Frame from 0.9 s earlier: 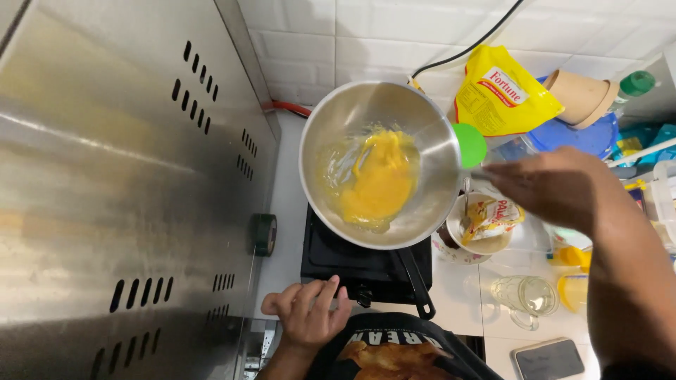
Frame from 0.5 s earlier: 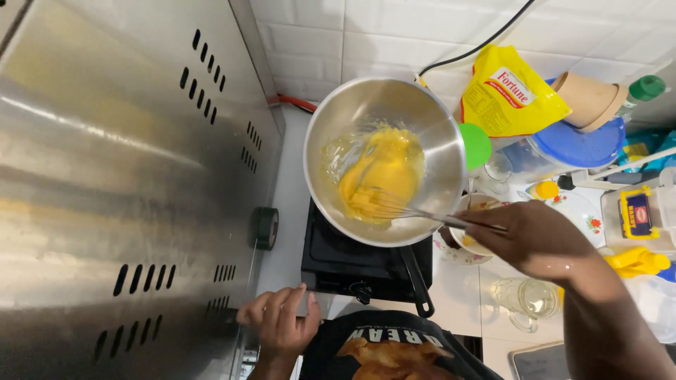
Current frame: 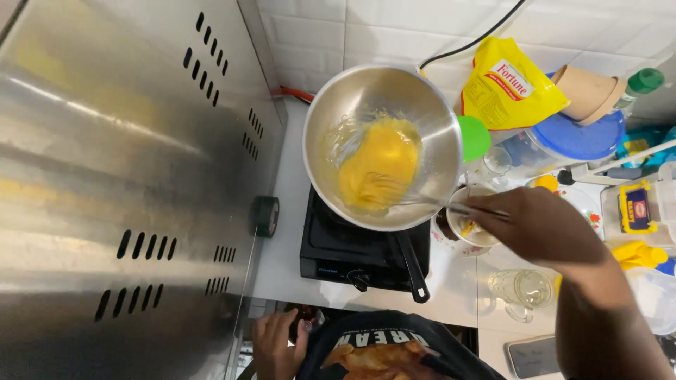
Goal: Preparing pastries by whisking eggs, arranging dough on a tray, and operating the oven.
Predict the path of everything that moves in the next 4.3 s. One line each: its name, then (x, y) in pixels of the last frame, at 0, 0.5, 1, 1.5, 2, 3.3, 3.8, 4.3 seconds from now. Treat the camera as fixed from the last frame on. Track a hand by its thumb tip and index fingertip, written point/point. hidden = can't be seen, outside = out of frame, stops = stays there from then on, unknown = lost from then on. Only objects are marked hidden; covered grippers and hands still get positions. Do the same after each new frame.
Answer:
metal wire whisk: (425, 199) (416, 199) (401, 170) (384, 163) (376, 194) (422, 212) (432, 198) (446, 181)
left hand: (301, 323)/(294, 311) (288, 346)/(285, 334) (287, 340)/(282, 328) (288, 334)/(281, 323) (287, 330)/(280, 317) unknown
right hand: (466, 203)/(459, 195) (456, 199)/(450, 189) (443, 184)/(432, 170) (402, 191)/(403, 180) (403, 231)/(390, 204) (470, 232)/(460, 220) (484, 217)/(473, 204) (487, 199)/(489, 188)

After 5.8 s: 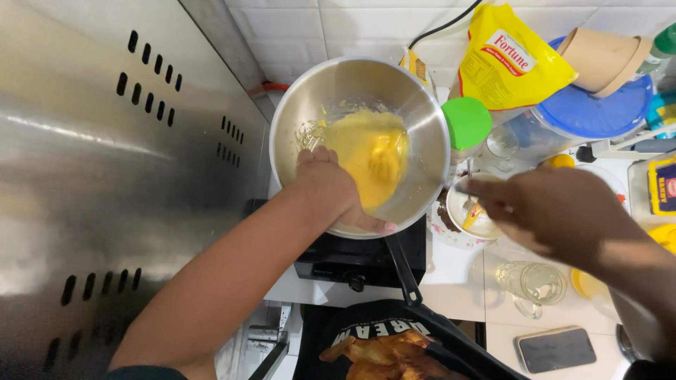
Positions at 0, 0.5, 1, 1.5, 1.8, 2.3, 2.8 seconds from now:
metal wire whisk: (435, 179) (434, 194) (434, 187) (432, 181) (437, 166) (421, 183) (419, 192)
left hand: (400, 236)/(346, 184) (397, 232)/(347, 164) (403, 235)/(351, 189) (343, 174)/(345, 194) (332, 291)/(312, 308) (362, 282)/(355, 299) (315, 321)/(316, 336)
right hand: (489, 204)/(461, 184) (486, 214)/(460, 200) (489, 207)/(468, 193) (478, 187)/(458, 179) (481, 185)/(472, 167) (462, 197)/(464, 201) (456, 214)/(457, 206)

